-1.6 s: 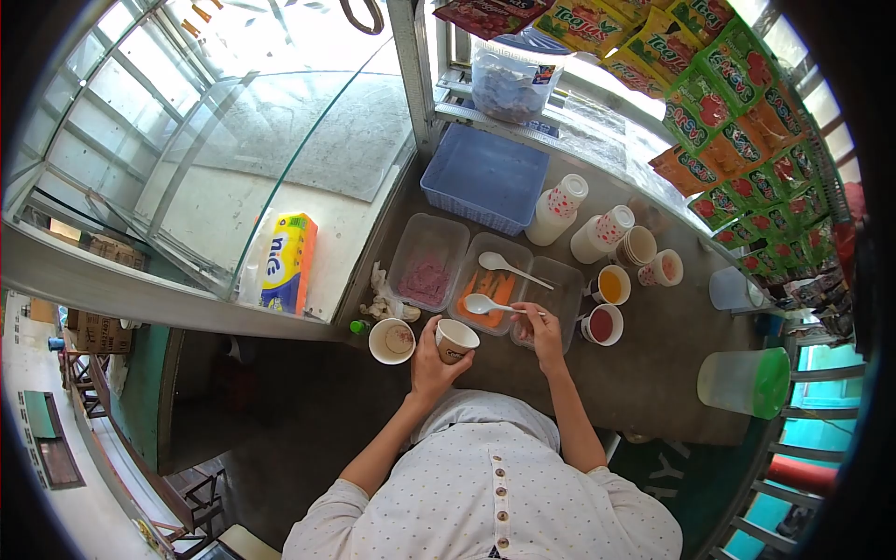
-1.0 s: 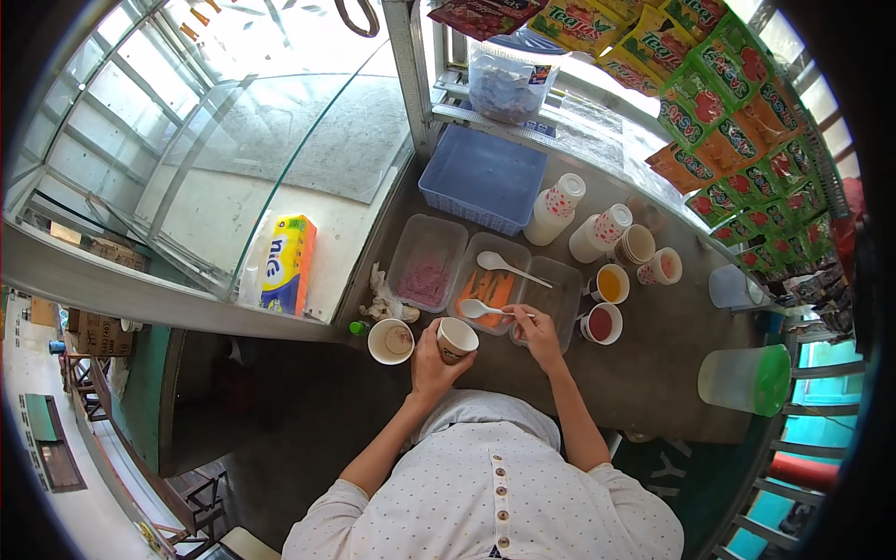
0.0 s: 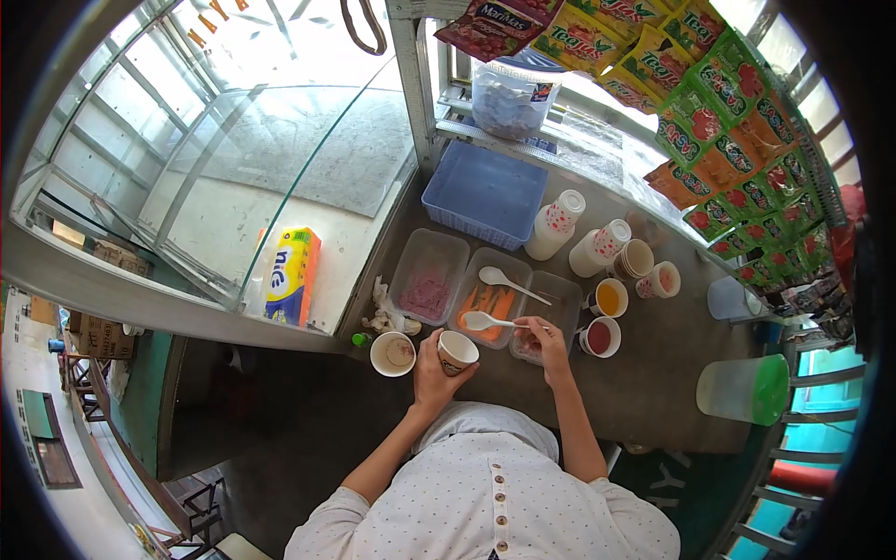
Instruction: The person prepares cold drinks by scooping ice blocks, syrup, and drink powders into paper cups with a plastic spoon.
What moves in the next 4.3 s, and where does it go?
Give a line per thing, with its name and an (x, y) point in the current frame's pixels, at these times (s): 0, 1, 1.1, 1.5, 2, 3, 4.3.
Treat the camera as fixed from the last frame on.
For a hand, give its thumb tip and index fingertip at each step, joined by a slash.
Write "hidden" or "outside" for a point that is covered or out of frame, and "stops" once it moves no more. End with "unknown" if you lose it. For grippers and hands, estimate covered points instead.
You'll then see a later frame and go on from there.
printed paper cup: (456, 351) (457, 352) (458, 352) (454, 389) (443, 388) (449, 383) (452, 382)
white plastic spoon: (496, 322) (494, 322) (486, 345) (500, 316) (494, 319) (490, 326) (488, 326)
left hand: (474, 365)/(442, 330) (474, 365)/(443, 329) (474, 365)/(443, 329) (468, 400)/(440, 361) (464, 398)/(428, 368) (467, 394)/(434, 363) (471, 396)/(437, 361)

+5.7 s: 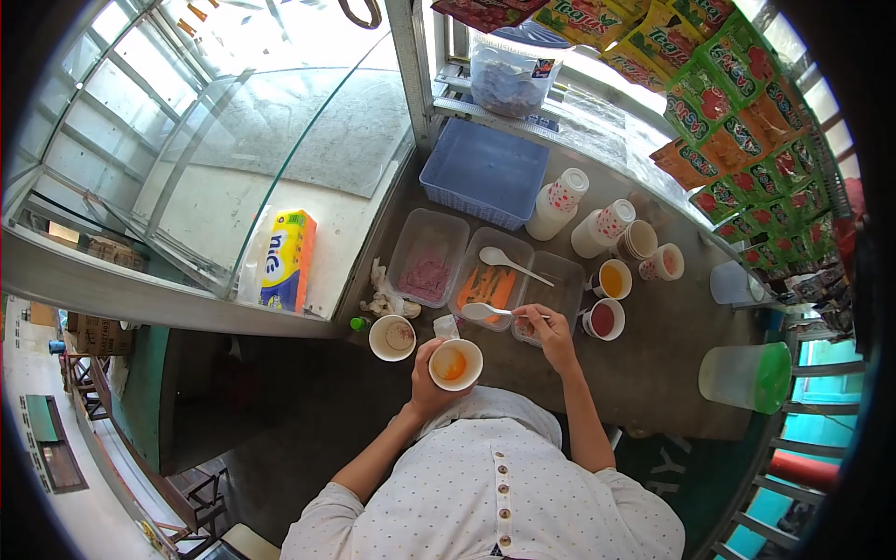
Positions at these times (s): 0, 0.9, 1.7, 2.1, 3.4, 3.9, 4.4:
printed paper cup: (455, 364) (455, 363) (455, 368) (462, 354) (469, 342) (534, 351) (581, 343)
white plastic spoon: (494, 311) (497, 312) (498, 303) (493, 306) (511, 314) (559, 355) (665, 324)
left hand: (473, 379)/(437, 342) (474, 378)/(440, 342) (477, 382)/(439, 347) (483, 369)/(446, 333) (487, 362)/(458, 320) (538, 374)/(525, 324) (588, 359)/(571, 323)
right hand: (531, 308)/(516, 313) (534, 308)/(519, 314) (529, 306)/(515, 309) (525, 304)/(510, 307) (559, 320)/(539, 323) (597, 366)/(578, 369) (693, 336)/(672, 334)

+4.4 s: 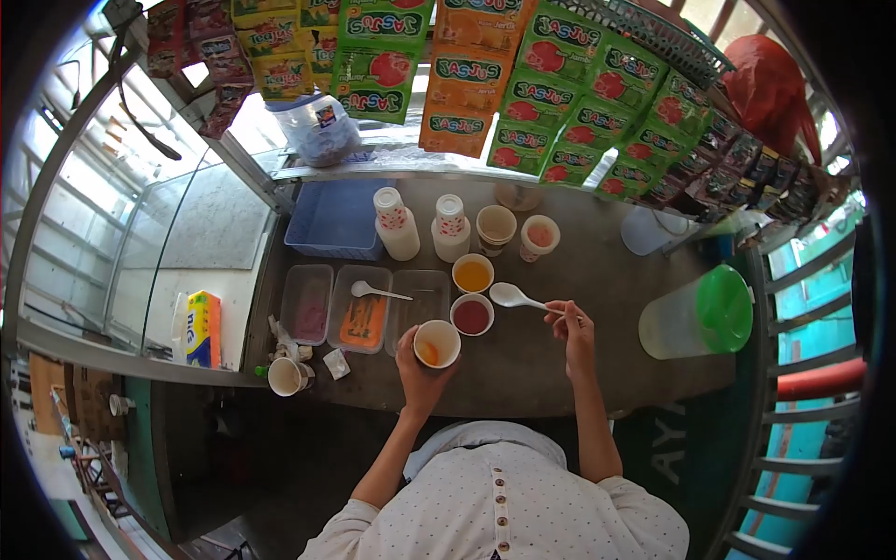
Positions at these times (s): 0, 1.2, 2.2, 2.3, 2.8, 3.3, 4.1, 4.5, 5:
printed paper cup: (437, 344) (438, 275) (438, 278) (438, 279) (437, 279) (432, 279) (534, 369) (557, 358) (550, 347)
white plastic spoon: (526, 300) (490, 266) (490, 271) (482, 271) (488, 275) (477, 273) (552, 362) (571, 358) (565, 340)
left hand: (454, 358)/(415, 328) (449, 297)/(431, 254) (448, 302)/(429, 257) (448, 302)/(429, 257) (448, 301)/(429, 258) (443, 301)/(419, 260) (543, 382)/(524, 344) (564, 376)/(555, 334) (559, 366)/(545, 324)
right hand: (566, 301)/(544, 307) (529, 249)/(508, 263) (531, 253)/(509, 267) (522, 255)/(501, 269) (516, 262)/(499, 275) (517, 262)/(498, 275) (561, 381)/(561, 380) (576, 364)/(577, 365) (571, 349)/(572, 351)

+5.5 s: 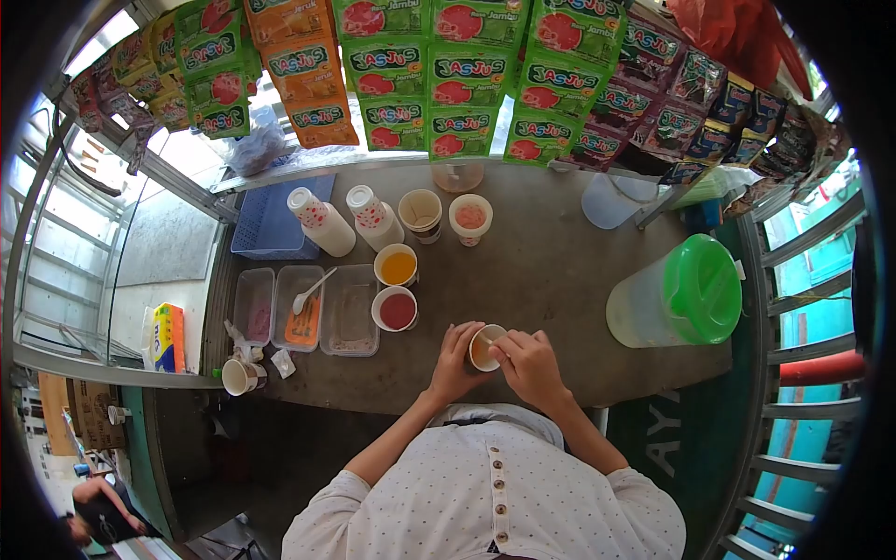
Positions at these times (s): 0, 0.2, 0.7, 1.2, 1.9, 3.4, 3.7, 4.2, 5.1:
left hand: (492, 367)/(480, 326) (491, 368)/(480, 331) (487, 359)/(478, 334) (487, 358)/(476, 337) stops

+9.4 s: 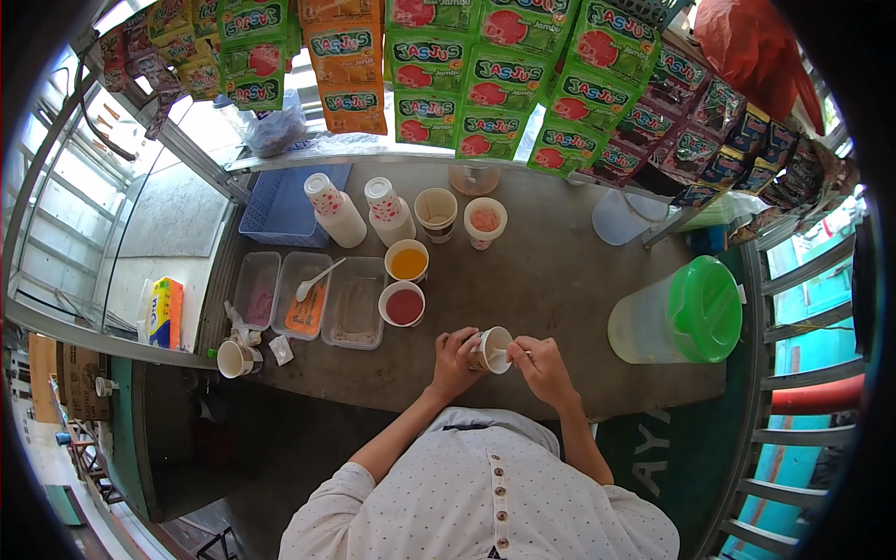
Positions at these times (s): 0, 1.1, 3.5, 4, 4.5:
white plastic spoon: (504, 351) (493, 348) hidden (510, 369) (501, 343)
right hand: (514, 345)/(514, 360) (498, 347)/(496, 354) unknown

